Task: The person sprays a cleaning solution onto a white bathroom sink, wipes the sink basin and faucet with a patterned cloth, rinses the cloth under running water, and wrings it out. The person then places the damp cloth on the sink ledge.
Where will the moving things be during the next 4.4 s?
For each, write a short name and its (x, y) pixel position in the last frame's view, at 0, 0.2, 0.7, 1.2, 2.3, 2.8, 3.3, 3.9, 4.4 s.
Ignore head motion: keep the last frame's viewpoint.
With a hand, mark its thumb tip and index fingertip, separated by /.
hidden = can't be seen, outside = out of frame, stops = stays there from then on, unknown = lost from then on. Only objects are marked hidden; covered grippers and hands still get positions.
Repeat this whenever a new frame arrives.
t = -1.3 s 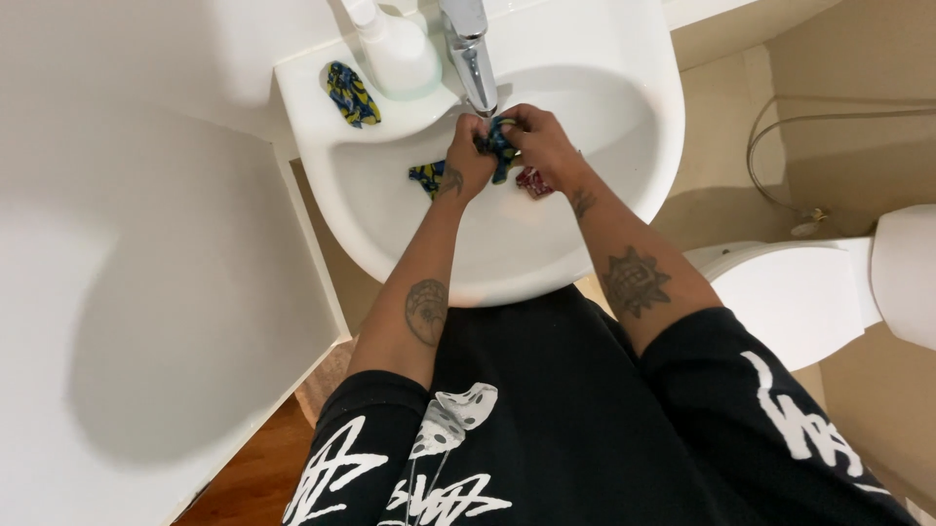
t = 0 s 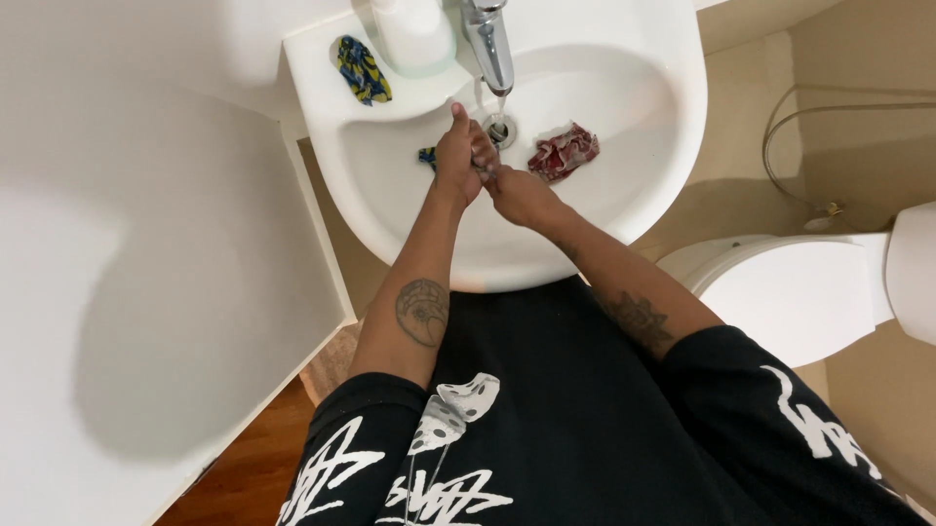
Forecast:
blue and yellow patterned cloth: hidden hidden (482, 169) (514, 167) (459, 152) (454, 140) (461, 103) (492, 160) (474, 155)
chrome faucet lever: (490, 4) (490, 4) (490, 4) (490, 4) (480, 24) outside stops
left hand: (451, 103)/(472, 142) (448, 119)/(464, 152) (448, 125)/(469, 148) (503, 162)/(500, 132) (444, 173)/(448, 135) (451, 163)/(458, 101) (453, 106)/(465, 85) (466, 120)/(430, 86) (416, 143)/(414, 108)
right hand: (483, 185)/(499, 187) (485, 198)/(500, 201) (500, 183)/(508, 182) (508, 135)/(518, 142) (492, 46)/(491, 48) (479, 152)/(486, 130) (524, 112)/(523, 106) (518, 128)/(524, 111) (515, 130)/(516, 122)

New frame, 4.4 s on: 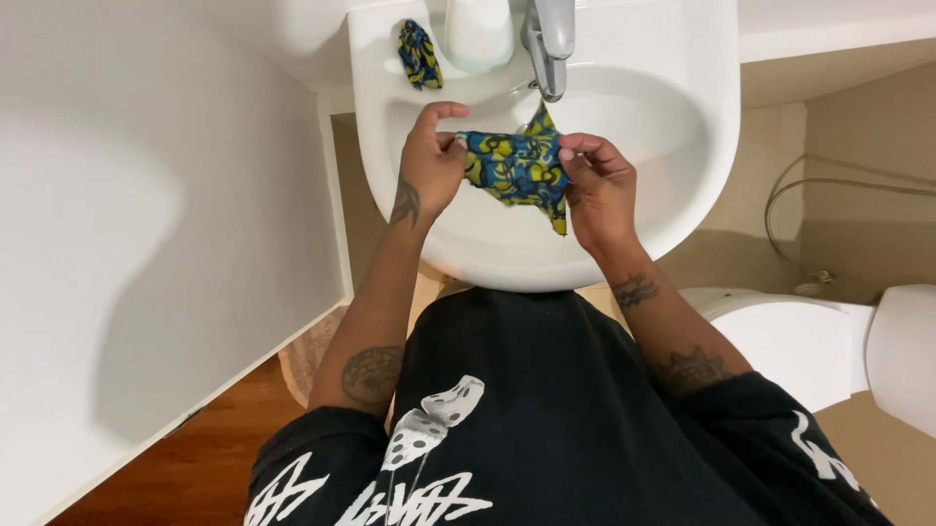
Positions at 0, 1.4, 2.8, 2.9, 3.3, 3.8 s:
blue and yellow patterned cloth: (518, 167) (542, 134) (688, 45) (668, 39) (677, 38) (677, 38)
blue and yellow patterned cloth: (418, 54) (418, 54) (418, 54) (418, 54) (414, 57) (488, 118)
left hand: (460, 146)/(464, 113) (484, 88)/(485, 78) (466, 128)/(468, 120) (441, 119)/(443, 107) (430, 76)/(391, 57) (507, 149)/(470, 126)
right hand: (560, 151)/(562, 143) (606, 83)/(612, 68) (700, 18)/outside (714, 10)/outside (750, 86)/(764, 59) (530, 157)/(538, 130)

